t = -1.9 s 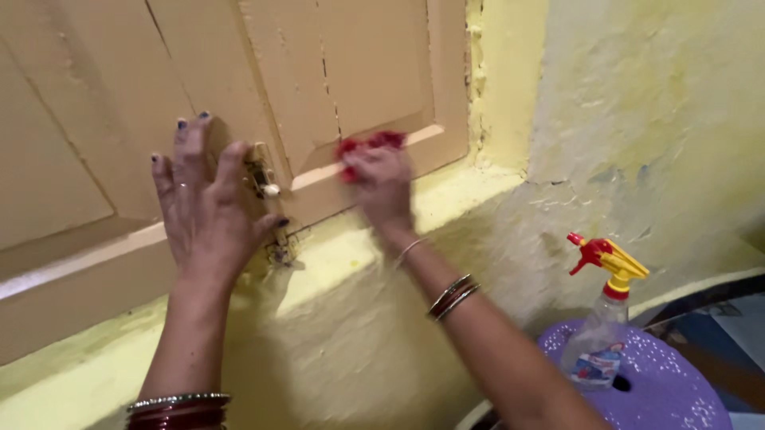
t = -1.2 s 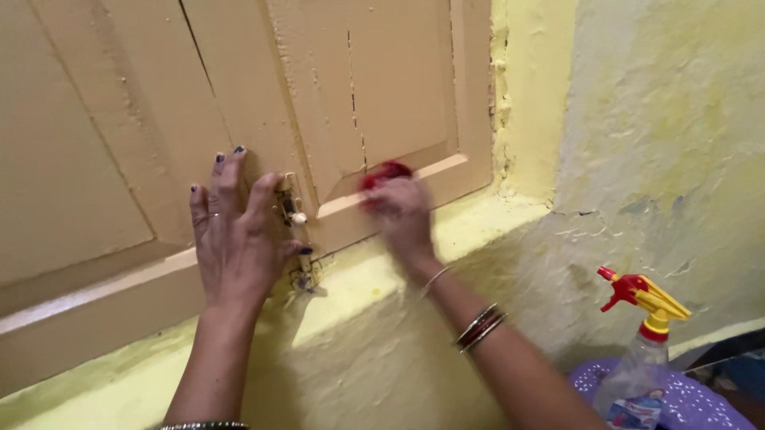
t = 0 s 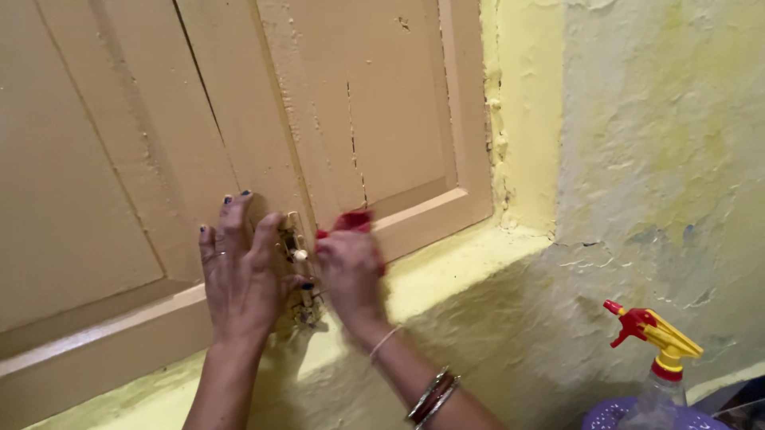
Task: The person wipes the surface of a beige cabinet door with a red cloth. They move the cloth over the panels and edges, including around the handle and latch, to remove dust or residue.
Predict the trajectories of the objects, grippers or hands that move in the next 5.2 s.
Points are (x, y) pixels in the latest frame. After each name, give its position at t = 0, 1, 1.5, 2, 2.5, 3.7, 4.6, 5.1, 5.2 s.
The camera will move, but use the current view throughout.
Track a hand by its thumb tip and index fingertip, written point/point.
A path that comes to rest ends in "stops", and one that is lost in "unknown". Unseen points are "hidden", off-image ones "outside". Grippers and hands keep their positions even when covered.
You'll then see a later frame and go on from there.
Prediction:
red cloth: (354, 232) (164, 199) (233, 257) (231, 302) (225, 280) (228, 281) (204, 282) outside (202, 292)
left hand: (300, 282)/(279, 215) (203, 203)/(182, 176) (259, 282)/(275, 262) (264, 321)/(275, 300) (252, 293)/(268, 278) (253, 311)/(273, 296) (208, 283)/(193, 271) outside (197, 299)/(178, 284)
right hand: (337, 239)/(333, 242) (294, 258)/(295, 231) (300, 257)/(289, 239) (305, 259)/(291, 240) (304, 265)/(293, 243) (300, 255)/(292, 247) (304, 253)/(295, 250) stops

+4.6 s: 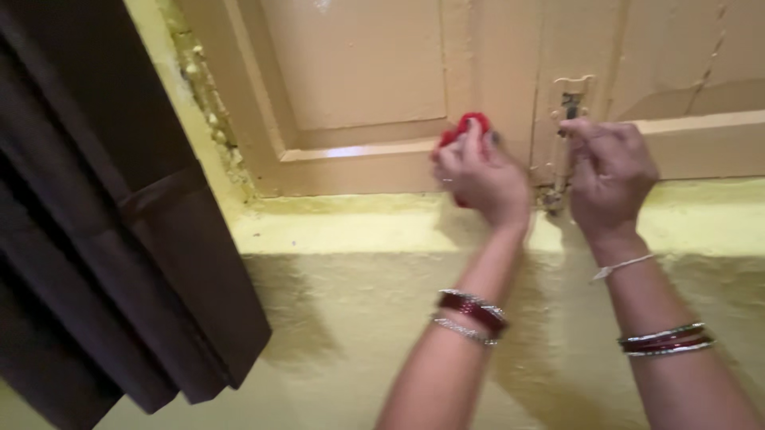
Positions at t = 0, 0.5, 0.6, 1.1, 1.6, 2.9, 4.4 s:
red cloth: (466, 139) (310, 151) (462, 147) (299, 147) (274, 162) outside (498, 137)
left hand: (469, 140)/(460, 126) (321, 155)/(320, 148) (456, 152)/(446, 134) (318, 143)/(315, 140) (290, 150)/(299, 147) outside (501, 163)/(528, 152)

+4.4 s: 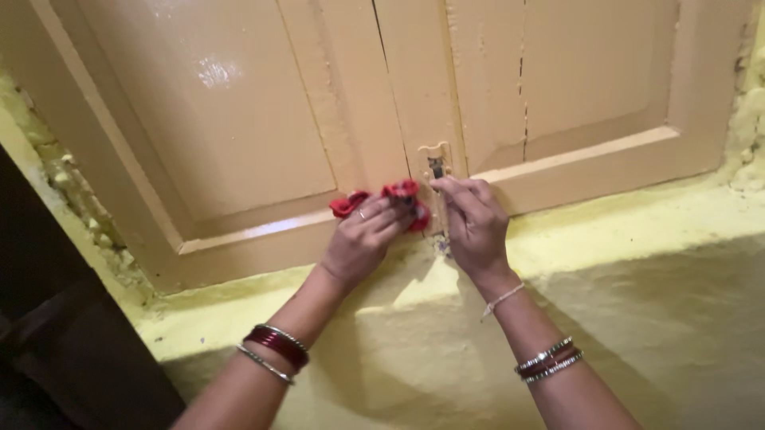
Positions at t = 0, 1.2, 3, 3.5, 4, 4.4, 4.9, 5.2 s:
red cloth: (385, 201) (385, 212) (665, 140) (550, 161) (486, 165) (661, 128) (563, 146) (660, 125)
left hand: (393, 222)/(412, 210) (395, 227)/(414, 214) (446, 240)/(428, 140) (447, 237)/(430, 139) (441, 219)/(431, 137) (447, 241)/(429, 140) (447, 240)/(427, 142) (443, 233)/(427, 138)
right hand: (448, 194)/(438, 181) (448, 195)/(437, 176) (678, 120)/(679, 107) (546, 176)/(546, 149) (486, 183)/(494, 172) (669, 126)/(664, 113) (554, 153)/(554, 137) (656, 138)/(677, 135)

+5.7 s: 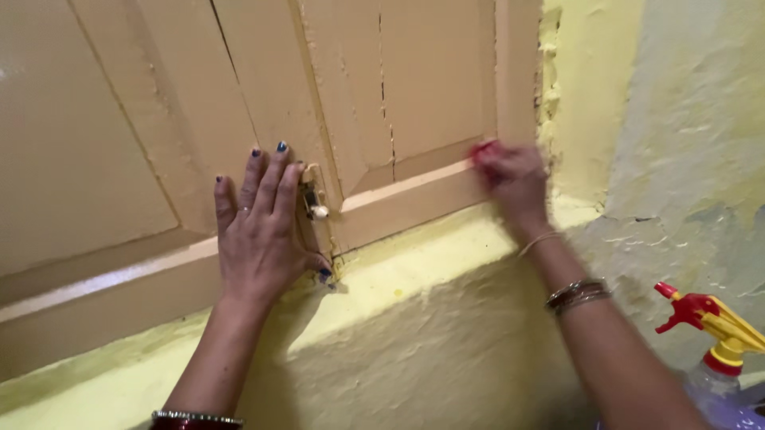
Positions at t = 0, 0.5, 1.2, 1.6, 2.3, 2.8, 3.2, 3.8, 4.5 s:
red cloth: (485, 160) (369, 199) (347, 186) (495, 136) (480, 155) (482, 157) (353, 202) (387, 185) (347, 202)
left hand: (325, 273)/(294, 166) (323, 269)/(294, 164) (323, 263)/(295, 164) (325, 271)/(298, 166) (325, 273)/(296, 162) (324, 274)/(295, 164) (327, 270)/(295, 163) (323, 268)/(294, 164) (315, 271)/(275, 160)
right hand: (480, 160)/(473, 157) (363, 220)/(354, 210) (343, 209)/(337, 184) (496, 147)/(493, 137) (486, 154)/(490, 143) (487, 163)/(479, 146) (372, 214)/(363, 198) (397, 198)/(392, 183) (354, 219)/(338, 211)

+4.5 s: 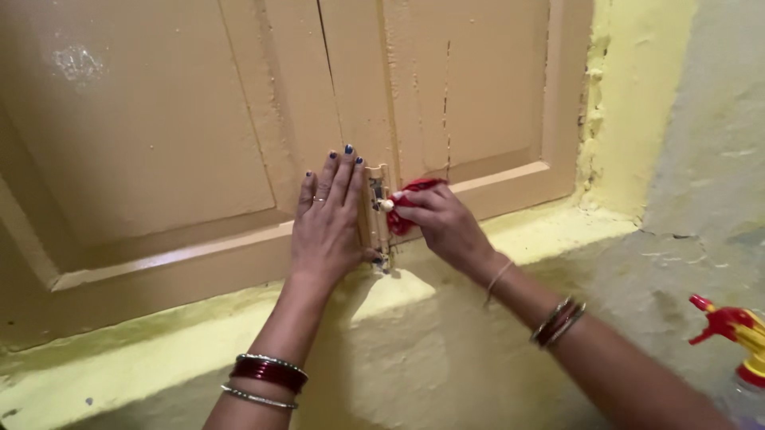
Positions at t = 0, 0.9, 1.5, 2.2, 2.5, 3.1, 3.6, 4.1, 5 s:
red cloth: (409, 203) outside (269, 147) (173, 101) (162, 70) (103, 45) outside outside (134, 244)
left hand: (376, 261)/(356, 163) (310, 242)/(265, 127) (215, 283)/(158, 168) (203, 282)/(144, 194) (151, 250)/(75, 202) (82, 254)/outside (56, 261)/outside (11, 277)/outside (145, 296)/(79, 231)
right hand: (414, 218)/(401, 211) outside (266, 175)/(258, 177) (202, 104)/(153, 109) (151, 86)/(120, 73) (95, 75)/(54, 35) outside outside (146, 311)/(116, 303)

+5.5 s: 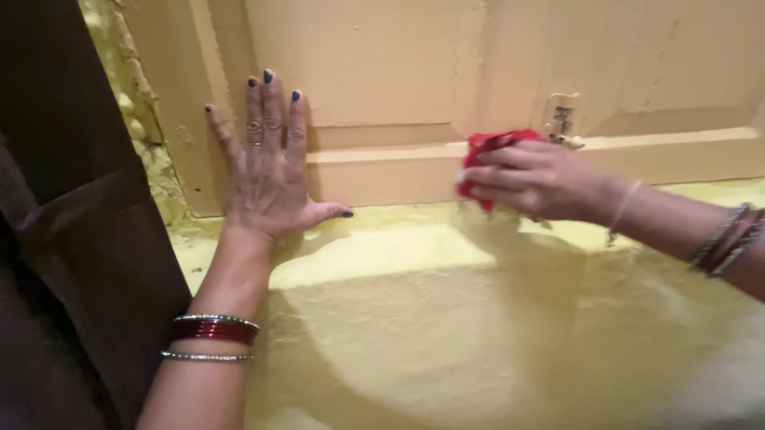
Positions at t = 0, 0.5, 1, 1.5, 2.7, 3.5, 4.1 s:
red cloth: (493, 161) (481, 163) (340, 167) (371, 176) (571, 168) (559, 178) (568, 191)
left hand: (351, 221)/(294, 97) (353, 226)/(298, 97) (355, 216)/(305, 101) (362, 211)/(298, 96) (562, 168)/(568, 81) (550, 159)/(561, 94) (554, 204)/(560, 97)
right hand: (493, 196)/(466, 188) (485, 197)/(453, 188) (354, 197)/(346, 180) (368, 207)/(360, 190) (586, 130)/(585, 127) (589, 136)/(580, 141) (571, 175)/(567, 163)

